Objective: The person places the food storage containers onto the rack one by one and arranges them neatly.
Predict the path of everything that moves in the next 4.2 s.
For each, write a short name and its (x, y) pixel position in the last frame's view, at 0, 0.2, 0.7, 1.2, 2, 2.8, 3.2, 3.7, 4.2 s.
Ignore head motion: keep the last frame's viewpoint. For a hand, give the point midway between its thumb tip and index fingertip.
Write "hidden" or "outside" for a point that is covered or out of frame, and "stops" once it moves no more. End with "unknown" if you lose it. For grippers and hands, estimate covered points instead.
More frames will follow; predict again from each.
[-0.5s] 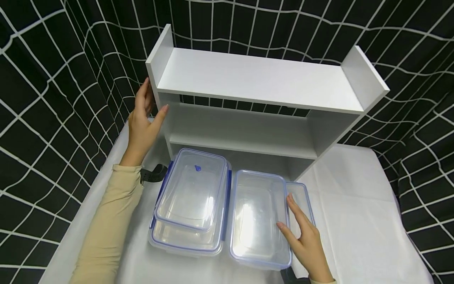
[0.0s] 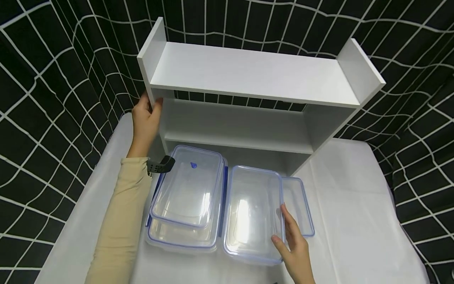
large deep clear container with blue-rimmed lid: (254, 215) (254, 215) (255, 214) (254, 213) (256, 209) (254, 208) (254, 208) (253, 207) (254, 202)
right hand: (283, 213) (279, 217) (274, 233) (275, 232) (278, 225) (277, 224) (274, 226) (276, 222) (271, 219)

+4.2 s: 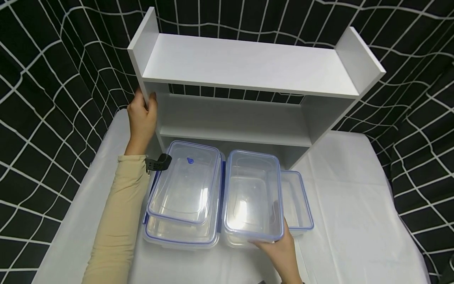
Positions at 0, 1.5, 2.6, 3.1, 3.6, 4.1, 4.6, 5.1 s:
large deep clear container with blue-rimmed lid: (253, 197) (256, 195) (250, 196) (255, 196) (262, 195) (251, 198) (246, 196) (249, 190)
right hand: (270, 213) (273, 218) (271, 213) (279, 214) (291, 210) (274, 212) (264, 213) (268, 209)

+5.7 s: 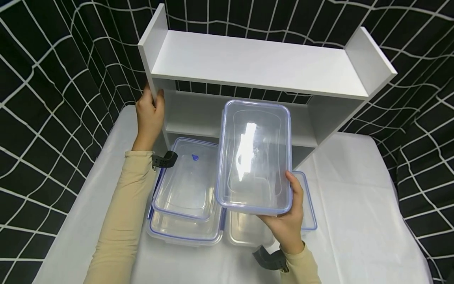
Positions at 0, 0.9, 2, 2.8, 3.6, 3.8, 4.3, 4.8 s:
large deep clear container with blue-rimmed lid: (255, 159) (249, 153) (236, 68) (232, 56) (221, 48) (218, 46) (210, 41) (198, 35)
right hand: (278, 185) (282, 189) (270, 103) (267, 95) (259, 90) (257, 89) (248, 86) (237, 82)

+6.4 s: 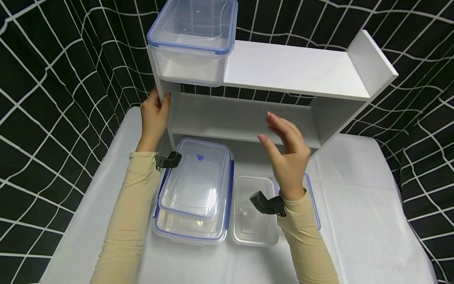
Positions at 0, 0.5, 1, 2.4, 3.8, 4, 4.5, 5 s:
small clear container with blue-rimmed lid: (299, 203) (299, 203) (299, 203) (297, 200) (299, 200) (300, 200) (304, 198) (306, 195)
right hand: (271, 126) (299, 156) (317, 184) (311, 212) (310, 209) (310, 209) (315, 210) (317, 208)

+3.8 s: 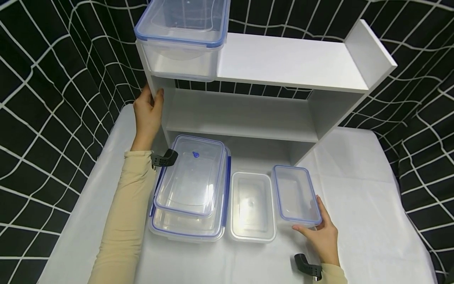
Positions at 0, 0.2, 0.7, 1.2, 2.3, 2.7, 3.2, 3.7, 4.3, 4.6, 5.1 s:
small clear container with blue-rimmed lid: (296, 196) (296, 196) (300, 194) (303, 191) (315, 181) (318, 173) (322, 161) (322, 142) (320, 114) (309, 94) (288, 65)
right hand: (308, 204) (308, 204) (313, 205) (315, 203) (328, 199) (332, 195) (336, 187) (336, 172) (334, 147) (327, 127) (313, 93)

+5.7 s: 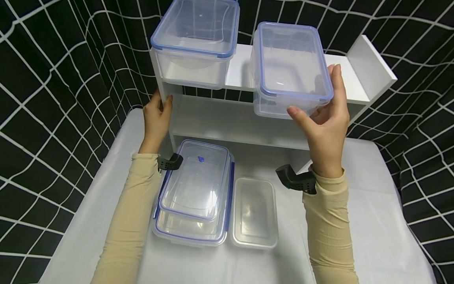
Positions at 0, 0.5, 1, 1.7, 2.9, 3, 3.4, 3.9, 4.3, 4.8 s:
small clear container with blue-rimmed lid: (291, 69) (291, 69) (287, 66) (276, 60) (269, 50) stops
right hand: (314, 91) (315, 104) (307, 105) (297, 101) (292, 88) (292, 89) (293, 100) (296, 128) (298, 138) (299, 152)

